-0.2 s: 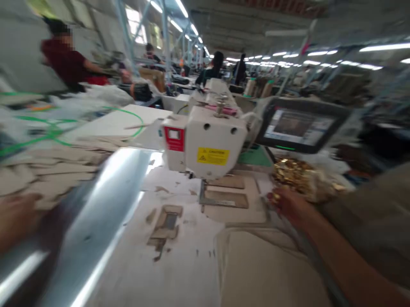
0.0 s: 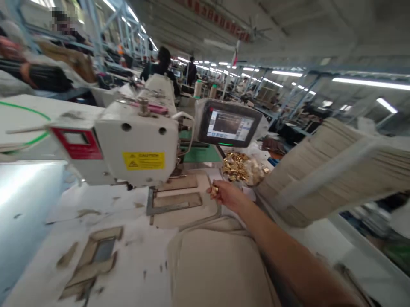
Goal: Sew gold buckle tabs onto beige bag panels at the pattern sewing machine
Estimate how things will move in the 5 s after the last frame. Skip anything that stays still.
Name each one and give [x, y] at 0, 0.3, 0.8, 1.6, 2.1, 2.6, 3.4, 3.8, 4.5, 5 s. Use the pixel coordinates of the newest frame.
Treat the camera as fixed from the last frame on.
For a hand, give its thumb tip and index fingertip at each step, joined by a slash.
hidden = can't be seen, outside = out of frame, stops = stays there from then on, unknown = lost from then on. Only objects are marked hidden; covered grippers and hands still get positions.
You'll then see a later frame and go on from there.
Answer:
gold buckle: [215, 191] [211, 193] [216, 195] [206, 195] [204, 193] [200, 190] [196, 187] [199, 186] [203, 185] [202, 188]
beige strap tab: hidden hidden [145, 211] [199, 197] [179, 192] [178, 192] [177, 191] [179, 191] [184, 190] [184, 190]
right hand: [213, 182]/[214, 186] [211, 186]/[211, 187] [214, 189]/[213, 189] [209, 198]/[201, 196] [207, 202]/[198, 190] [198, 190]/[202, 194] [194, 187]/[198, 189] [196, 189]/[203, 189] [198, 188]/[203, 188] [198, 187]/[202, 185]

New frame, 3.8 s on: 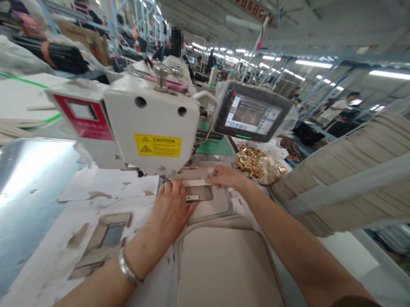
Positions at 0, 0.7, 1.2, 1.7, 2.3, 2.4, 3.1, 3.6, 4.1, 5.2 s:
beige bag panel: [200, 194] [200, 194] [200, 194] [200, 194] [200, 194] [200, 194] [208, 195] [182, 198] [152, 201] [199, 189]
gold buckle: [210, 180] [215, 178] [213, 182] [213, 182] [214, 183] [214, 182] [214, 183] [196, 183] [173, 183] [213, 179]
beige strap tab: [190, 182] [195, 182] [195, 182] [195, 183] [188, 182] [190, 182] [191, 184] [171, 184] [146, 184] [190, 179]
left hand: [196, 200]/[183, 187] [197, 200]/[193, 185] [196, 200]/[193, 185] [195, 201]/[193, 186] [208, 200]/[204, 190] [199, 200]/[193, 192] [185, 202]/[181, 191] [165, 202]/[157, 194] [138, 201]/[126, 196] [189, 214]/[191, 213]
right hand: [207, 182]/[213, 183] [209, 182]/[214, 182] [209, 180]/[214, 178] [208, 183]/[214, 181] [210, 183]/[214, 185] [210, 183]/[214, 184] [212, 184]/[216, 186] [195, 184]/[199, 188] [173, 185]/[175, 187] [210, 180]/[213, 181]

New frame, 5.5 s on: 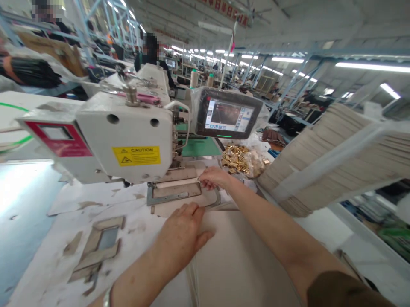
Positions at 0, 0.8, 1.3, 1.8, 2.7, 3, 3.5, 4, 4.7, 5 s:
beige bag panel: [186, 191] [259, 244] outside outside hidden hidden hidden hidden hidden hidden
beige bag panel: [240, 260] [241, 270] [247, 282] [245, 268] [189, 193] [187, 192] [185, 195] [187, 196] stops
left hand: [207, 229]/[205, 217] [212, 240]/[219, 244] [210, 235]/[217, 248] [217, 231]/[213, 229] [174, 244]/[181, 222] [174, 246]/[182, 223] [168, 239]/[186, 220] [170, 234]/[188, 216] [165, 237]/[183, 218] [166, 234]/[183, 215]

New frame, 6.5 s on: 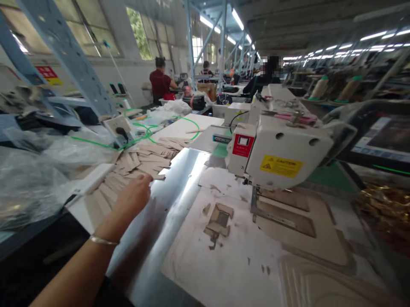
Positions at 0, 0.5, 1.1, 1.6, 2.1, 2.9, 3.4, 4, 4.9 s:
gold buckle: hidden [327, 224] [302, 223] [304, 218] [311, 212] [307, 209] [309, 210] [317, 212] [317, 213]
beige strap tab: [156, 177] [191, 187] [240, 200] [279, 205] [276, 201] [279, 201] [295, 207] [303, 209] [304, 209]

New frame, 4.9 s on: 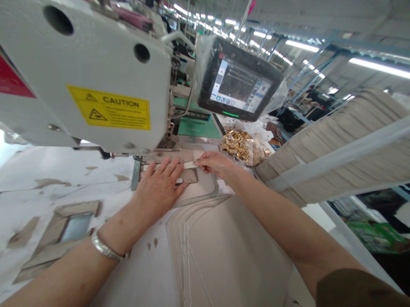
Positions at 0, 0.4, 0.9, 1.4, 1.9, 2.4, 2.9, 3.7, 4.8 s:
beige bag panel: [189, 177] [189, 177] [189, 177] [189, 177] [189, 177] [189, 177] [183, 177] [155, 180] [167, 175]
gold buckle: [198, 164] [197, 164] [197, 164] [197, 164] [197, 165] [196, 165] [197, 164] [173, 165] [184, 161]
beige strap tab: [188, 165] [187, 165] [187, 165] [187, 165] [187, 166] [173, 166] [170, 166] [143, 167] [157, 163]
right hand: [191, 164]/[201, 162] [191, 165]/[198, 162] [190, 162]/[199, 161] [195, 165]/[198, 161] [193, 166]/[198, 163] [195, 166]/[198, 166] [196, 166]/[198, 167] [171, 168]/[174, 168] [182, 163]/[184, 162]

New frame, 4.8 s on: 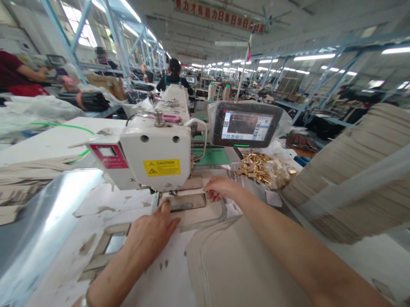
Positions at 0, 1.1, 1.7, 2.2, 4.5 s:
beige bag panel: [193, 203] [212, 204] [249, 186] outside hidden
gold buckle: [206, 189] [228, 183] [275, 182] hidden hidden
beige strap tab: [186, 193] [200, 191] [241, 186] outside hidden
beige bag panel: [250, 268] [250, 268] [250, 268] [288, 296] [207, 200]
left hand: [174, 217]/[168, 204] [249, 259]/[246, 232] [241, 250]/[241, 238] [247, 254]/[250, 265] [215, 258]/[198, 227]
right hand: [205, 191]/[206, 190] [224, 186]/[226, 186] [267, 186]/[272, 184] outside unknown

